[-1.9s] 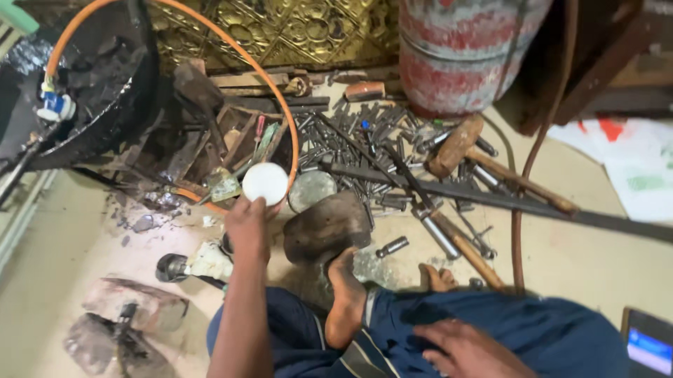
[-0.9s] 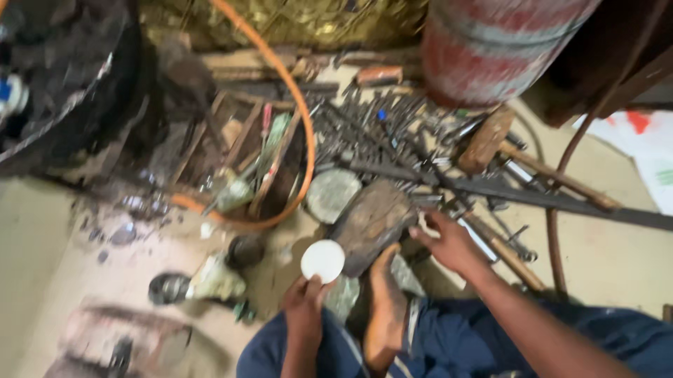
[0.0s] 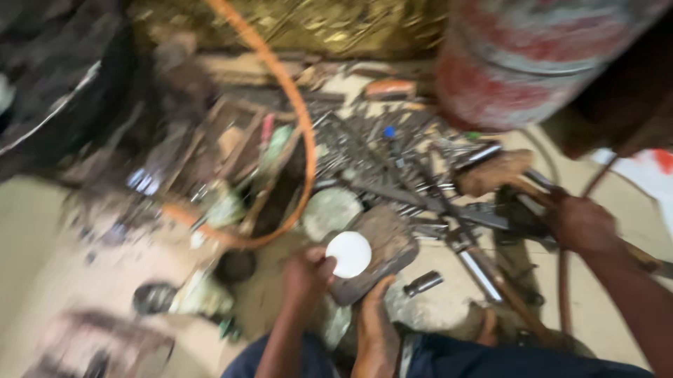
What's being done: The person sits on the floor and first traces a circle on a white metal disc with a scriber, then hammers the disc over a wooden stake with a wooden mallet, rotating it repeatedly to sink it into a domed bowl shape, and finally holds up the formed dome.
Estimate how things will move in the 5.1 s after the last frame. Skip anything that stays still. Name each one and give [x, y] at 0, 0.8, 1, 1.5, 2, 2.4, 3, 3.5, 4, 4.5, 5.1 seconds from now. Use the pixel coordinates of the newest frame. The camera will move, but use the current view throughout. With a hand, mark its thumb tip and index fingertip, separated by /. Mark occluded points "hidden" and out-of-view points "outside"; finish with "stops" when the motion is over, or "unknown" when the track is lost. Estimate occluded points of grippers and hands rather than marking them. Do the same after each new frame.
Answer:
white metal disc: [348, 254] [315, 273] [311, 279] [316, 265] [310, 259] [302, 258] [291, 250] [282, 249] [270, 247] [265, 251] [266, 245]
wooden mallet: [507, 176] [458, 241] [442, 257] [436, 240] [395, 242] [398, 244] [383, 248] [428, 248] [369, 247] [372, 242] [390, 240]
left hand: [334, 260]/[333, 268] [296, 276]/[303, 270] [290, 283]/[296, 269] [306, 259]/[299, 255] [291, 258]/[289, 259] [293, 241]/[300, 227] [276, 243]/[272, 239] [273, 235]/[269, 230] [258, 239]/[254, 237] [258, 237]/[258, 217] [250, 236]/[254, 232]
right hand: [543, 217]/[551, 203] [424, 336]/[441, 304] [407, 351]/[424, 315] [382, 348]/[402, 303] [355, 337]/[365, 293] [339, 332]/[349, 294] [322, 324]/[334, 289] [317, 319]/[333, 290] [303, 331]/[314, 302] [298, 324]/[315, 294] [288, 309]/[304, 283]

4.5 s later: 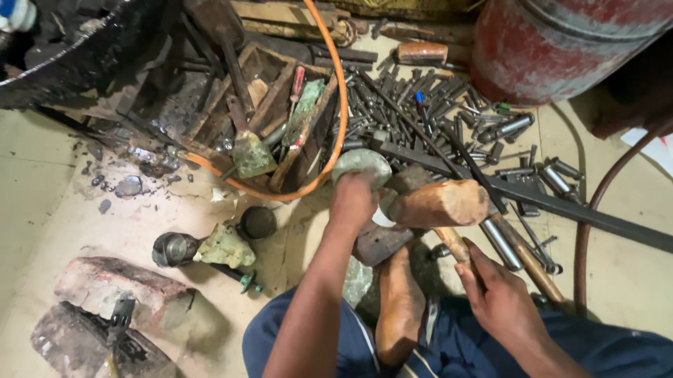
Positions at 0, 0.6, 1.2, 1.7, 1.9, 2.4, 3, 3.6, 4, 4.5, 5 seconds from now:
white metal disc: [384, 211] [385, 205] [377, 205] [374, 205] [376, 199] [368, 203] [364, 203] [364, 224] [362, 213] [366, 227] [362, 210]
wooden mallet: [441, 211] [463, 205] [427, 202] [424, 200] [471, 196] [436, 184] [461, 173] [403, 199] [428, 192] [407, 202] [444, 176]
left hand: [377, 197]/[376, 178] [369, 195]/[370, 192] [364, 196]/[359, 185] [361, 191]/[359, 190] [360, 195]/[357, 195] [358, 179]/[355, 175] [354, 193]/[345, 191] [351, 207]/[346, 208] [350, 206]/[344, 210] [347, 203]/[344, 214] [348, 195]/[345, 189]
right hand: [463, 273]/[473, 247] [470, 257]/[484, 234] [448, 260]/[459, 233] [442, 257]/[452, 225] [462, 243]/[478, 218] [449, 254]/[459, 228] [461, 233]/[473, 204] [419, 241]/[430, 218] [425, 238]/[435, 225] [419, 247]/[428, 230] [432, 230]/[443, 215]

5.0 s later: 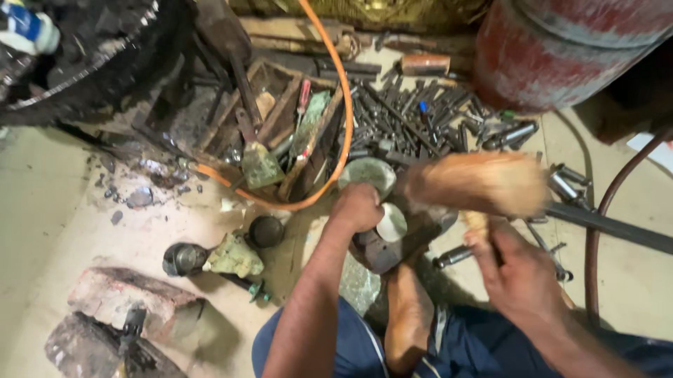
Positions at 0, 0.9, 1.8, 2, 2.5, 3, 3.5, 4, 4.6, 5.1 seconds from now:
wooden mallet: [476, 192] [437, 200] [435, 206] [475, 203] [438, 205] [437, 209] [465, 200] [448, 192] [434, 203] [439, 205]
right hand: [467, 243]/[476, 228] [450, 248]/[457, 224] [457, 255]/[462, 225] [467, 236]/[474, 225] [452, 249]/[459, 222] [455, 252]/[459, 231] [461, 242]/[473, 217] [456, 241]/[462, 224] [448, 248]/[458, 243] [450, 245]/[458, 221]

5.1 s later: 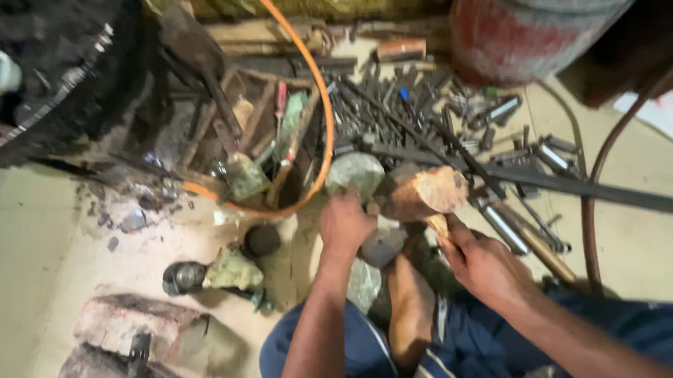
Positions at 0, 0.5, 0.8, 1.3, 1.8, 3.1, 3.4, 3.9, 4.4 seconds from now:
wooden mallet: [429, 200] [447, 178] [433, 189] [427, 198] [447, 174] [451, 189] [455, 176] [424, 193] [441, 196]
left hand: [374, 206]/[361, 206] [371, 208]/[367, 200] [370, 213]/[365, 205] [367, 205]/[364, 213] [374, 201]/[365, 203] [375, 220]/[365, 224] [372, 215]/[364, 220] [372, 212]/[365, 216] [371, 206]/[367, 209]
right hand: [444, 240]/[450, 213] [457, 230]/[463, 205] [448, 239]/[454, 215] [443, 241]/[448, 215] [452, 233]/[462, 201] [455, 234]/[463, 213] [458, 234]/[469, 212] [448, 242]/[453, 225] [453, 236]/[462, 217]

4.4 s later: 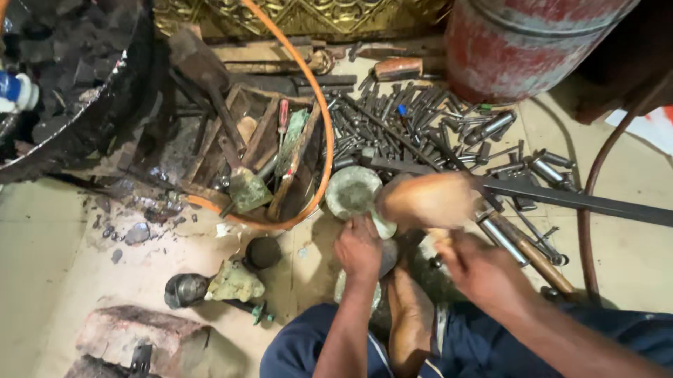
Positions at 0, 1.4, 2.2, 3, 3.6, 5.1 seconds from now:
white metal disc: [383, 224] [380, 224] [383, 219] [382, 218] [384, 216] [389, 207]
wooden mallet: [431, 207] [423, 205] [451, 187] [421, 204] [429, 196] [439, 196]
left hand: [367, 216]/[364, 219] [367, 215]/[363, 214] [372, 212]/[365, 214] [372, 214]/[366, 217] [373, 207]/[371, 207] [388, 192]/[386, 182]
right hand: [442, 244]/[451, 226] [444, 249]/[448, 226] [455, 229]/[462, 218] [441, 246]/[448, 241] [449, 242]/[456, 236] [462, 231]/[463, 209]

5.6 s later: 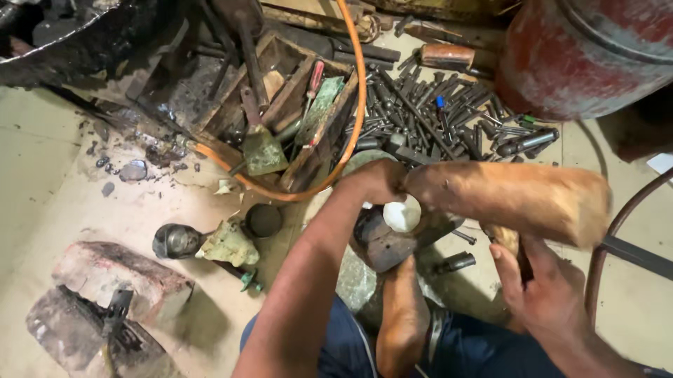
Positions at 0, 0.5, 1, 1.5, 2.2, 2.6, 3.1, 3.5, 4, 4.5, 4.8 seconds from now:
wooden mallet: [506, 209] [459, 212] [465, 223] [482, 211] [510, 218] [451, 224] [452, 215] [507, 216] [461, 206] [452, 218] [461, 216]
left hand: [395, 200]/[396, 189] [391, 200]/[384, 198] [387, 209]/[381, 204] [396, 201]/[396, 193] [393, 206]/[385, 204] [389, 206]/[384, 205] [388, 209]/[385, 197] [395, 204]/[388, 196] [389, 205]/[383, 203] [390, 203]/[390, 190] [391, 205]/[390, 196]
right hand: [490, 251]/[514, 222] [470, 263]/[482, 249] [468, 270]/[480, 260] [480, 270]/[493, 240] [495, 260]/[507, 241] [466, 274]/[478, 245] [470, 270]/[482, 256] [498, 258]/[518, 243] [471, 263]/[481, 249] [470, 269]/[481, 247] [475, 270]/[486, 251]

